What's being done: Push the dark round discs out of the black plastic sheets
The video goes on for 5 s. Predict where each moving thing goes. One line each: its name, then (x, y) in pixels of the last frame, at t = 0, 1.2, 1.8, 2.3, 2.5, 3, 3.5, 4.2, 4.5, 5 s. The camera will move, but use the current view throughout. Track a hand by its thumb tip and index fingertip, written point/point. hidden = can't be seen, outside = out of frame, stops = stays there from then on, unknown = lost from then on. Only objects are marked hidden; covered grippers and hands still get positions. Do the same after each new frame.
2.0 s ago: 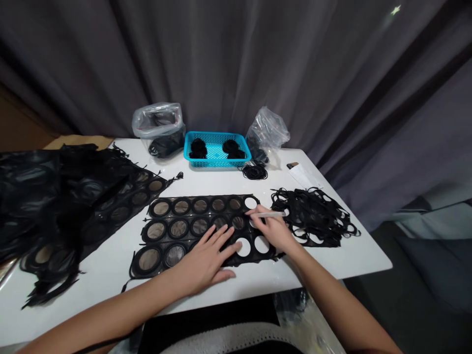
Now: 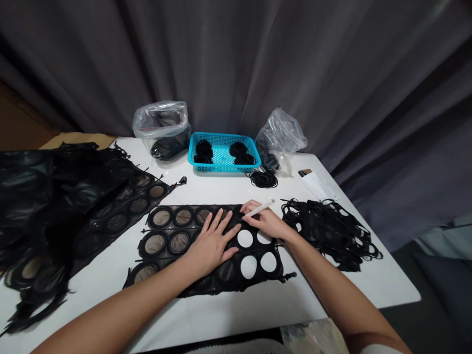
white pen-shaped craft knife: (258, 209) (238, 211) (237, 213) (257, 205) (241, 238) (240, 238) (238, 246) (259, 262) (246, 272) (242, 283)
bunch of dark round discs: (239, 217) (220, 221) (219, 220) (238, 212) (221, 244) (221, 245) (219, 245) (227, 264) (222, 283) (221, 281)
left hand: (236, 247)/(242, 226) (218, 254)/(222, 230) (218, 254)/(222, 229) (217, 260)/(222, 235) (214, 279)/(224, 253) (212, 281)/(225, 256) (211, 280)/(225, 256) (213, 316)/(227, 287) (212, 319)/(228, 292) (211, 317)/(228, 294)
right hand: (244, 217)/(248, 222) (226, 219)/(224, 221) (224, 222)/(223, 226) (243, 207)/(241, 211) (229, 241)/(225, 245) (226, 248)/(225, 249) (224, 252)/(222, 256) (239, 262)/(234, 265) (229, 283)/(226, 284) (228, 291)/(223, 295)

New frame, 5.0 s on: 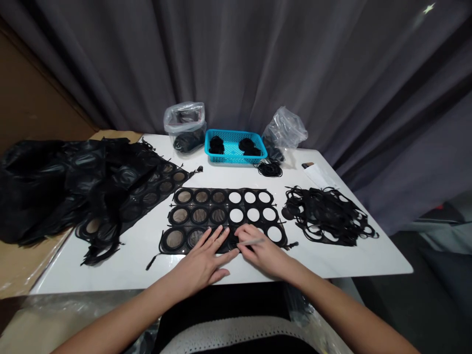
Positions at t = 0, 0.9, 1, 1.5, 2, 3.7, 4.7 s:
white pen-shaped craft knife: (251, 242) (230, 232) (230, 232) (224, 261) (245, 220) (340, 213) (341, 200)
bunch of dark round discs: (234, 240) (212, 243) (212, 242) (211, 240) (217, 233) (308, 214) (314, 196)
left hand: (226, 269)/(239, 250) (205, 278)/(217, 254) (205, 278)/(217, 254) (204, 276)/(217, 254) (204, 275)/(217, 254) (208, 259)/(214, 242) (209, 240)/(215, 224)
right hand: (239, 247)/(235, 250) (219, 243)/(217, 246) (219, 243)/(218, 247) (219, 252)/(213, 256) (230, 225)/(227, 230) (319, 205)/(314, 207) (325, 191)/(324, 197)

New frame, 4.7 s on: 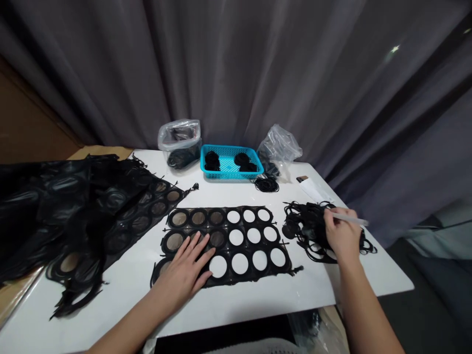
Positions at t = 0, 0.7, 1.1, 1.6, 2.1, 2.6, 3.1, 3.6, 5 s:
white pen-shaped craft knife: (347, 218) (234, 234) (224, 268) (231, 210) (229, 209) (238, 202) (209, 213) (209, 211) (188, 213)
bunch of dark round discs: (217, 239) (215, 242) (214, 242) (215, 217) (214, 219) (227, 202) (193, 222) (193, 223) (173, 226)
left hand: (211, 269)/(217, 250) (209, 278)/(219, 253) (208, 277)/(219, 254) (212, 251)/(216, 229) (210, 252)/(216, 230) (210, 252)/(217, 230) (195, 255)/(197, 232) (196, 255)/(198, 232) (181, 254)/(177, 236)
right hand: (329, 209)/(328, 215) (222, 244)/(227, 246) (220, 252)/(215, 253) (220, 216)/(221, 220) (218, 218)/(220, 219) (232, 202)/(229, 206) (199, 222)/(198, 225) (199, 222)/(198, 224) (178, 225)/(178, 226)

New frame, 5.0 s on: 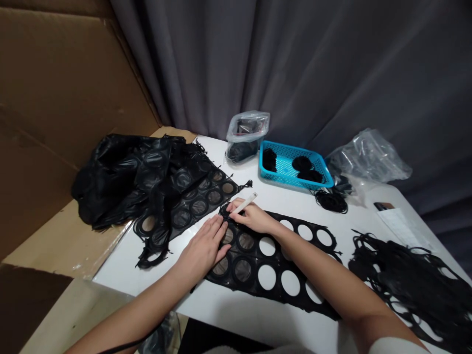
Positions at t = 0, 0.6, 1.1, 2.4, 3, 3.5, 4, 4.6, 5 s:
white pen-shaped craft knife: (243, 206) (269, 187) (239, 230) (265, 237) (262, 237) (298, 219) (267, 265) (256, 298) (269, 236)
bunch of dark round discs: (227, 213) (253, 192) (222, 238) (245, 241) (246, 242) (272, 221) (244, 278) (242, 274) (245, 245)
left hand: (230, 244)/(228, 224) (227, 244)/(227, 224) (225, 269)/(226, 248) (237, 272)/(242, 249) (238, 273)/(245, 252) (240, 279)/(247, 258) (239, 313)/(246, 290) (238, 312)/(246, 290) (234, 316)/(242, 292)
right hand: (231, 214)/(231, 215) (254, 189)/(251, 193) (227, 239)/(226, 242) (253, 238)/(251, 244) (248, 247)/(248, 251) (279, 217)/(278, 223) (251, 275)/(250, 279) (248, 284)/(242, 289) (252, 238)/(248, 241)

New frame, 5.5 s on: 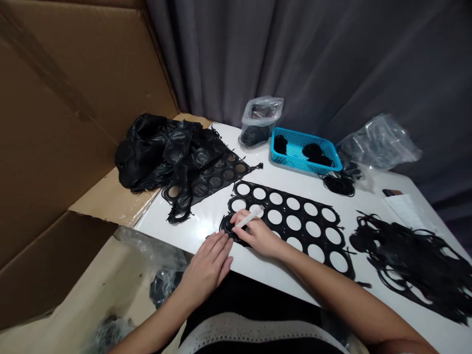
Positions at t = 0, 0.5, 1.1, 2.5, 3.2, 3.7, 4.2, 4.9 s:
white pen-shaped craft knife: (247, 218) (243, 235) (401, 212) (364, 211) (347, 219) (362, 214) (360, 215) (338, 220)
bunch of dark round discs: (228, 226) (227, 226) (343, 205) hidden hidden hidden hidden hidden
left hand: (230, 258)/(236, 241) (229, 256)/(237, 240) (229, 245)/(233, 239) (323, 229)/(332, 215) stops
right hand: (234, 227)/(235, 230) (233, 235)/(230, 239) (364, 203)/(364, 212) (340, 207)/(342, 211) (335, 209)/(327, 209) (338, 206)/(337, 209) (339, 207)/(338, 210) (338, 211)/(331, 208)

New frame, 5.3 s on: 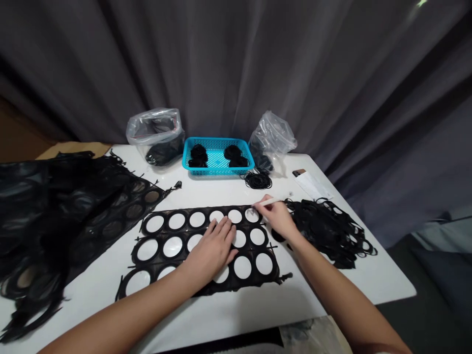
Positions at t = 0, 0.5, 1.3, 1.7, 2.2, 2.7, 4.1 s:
white pen-shaped craft knife: (268, 202) (254, 216) (271, 180) (235, 214) (232, 227) (240, 181) (197, 207)
thin black rings: (251, 210) (235, 219) (253, 182) hidden hidden hidden hidden
thin black rings: hidden hidden (216, 220) (216, 221) (215, 221) (227, 189) (183, 220)
left hand: (239, 248)/(239, 229) (233, 253)/(235, 232) (230, 258)/(231, 234) (217, 260)/(216, 236) (219, 260)/(217, 235) (211, 262)/(210, 236) (182, 265)/(177, 242)
right hand: (256, 204)/(260, 210) (238, 222)/(237, 225) (260, 178)/(260, 182) (219, 223)/(223, 227) (218, 231)/(217, 234) (227, 185)/(230, 191) (183, 219)/(190, 223)

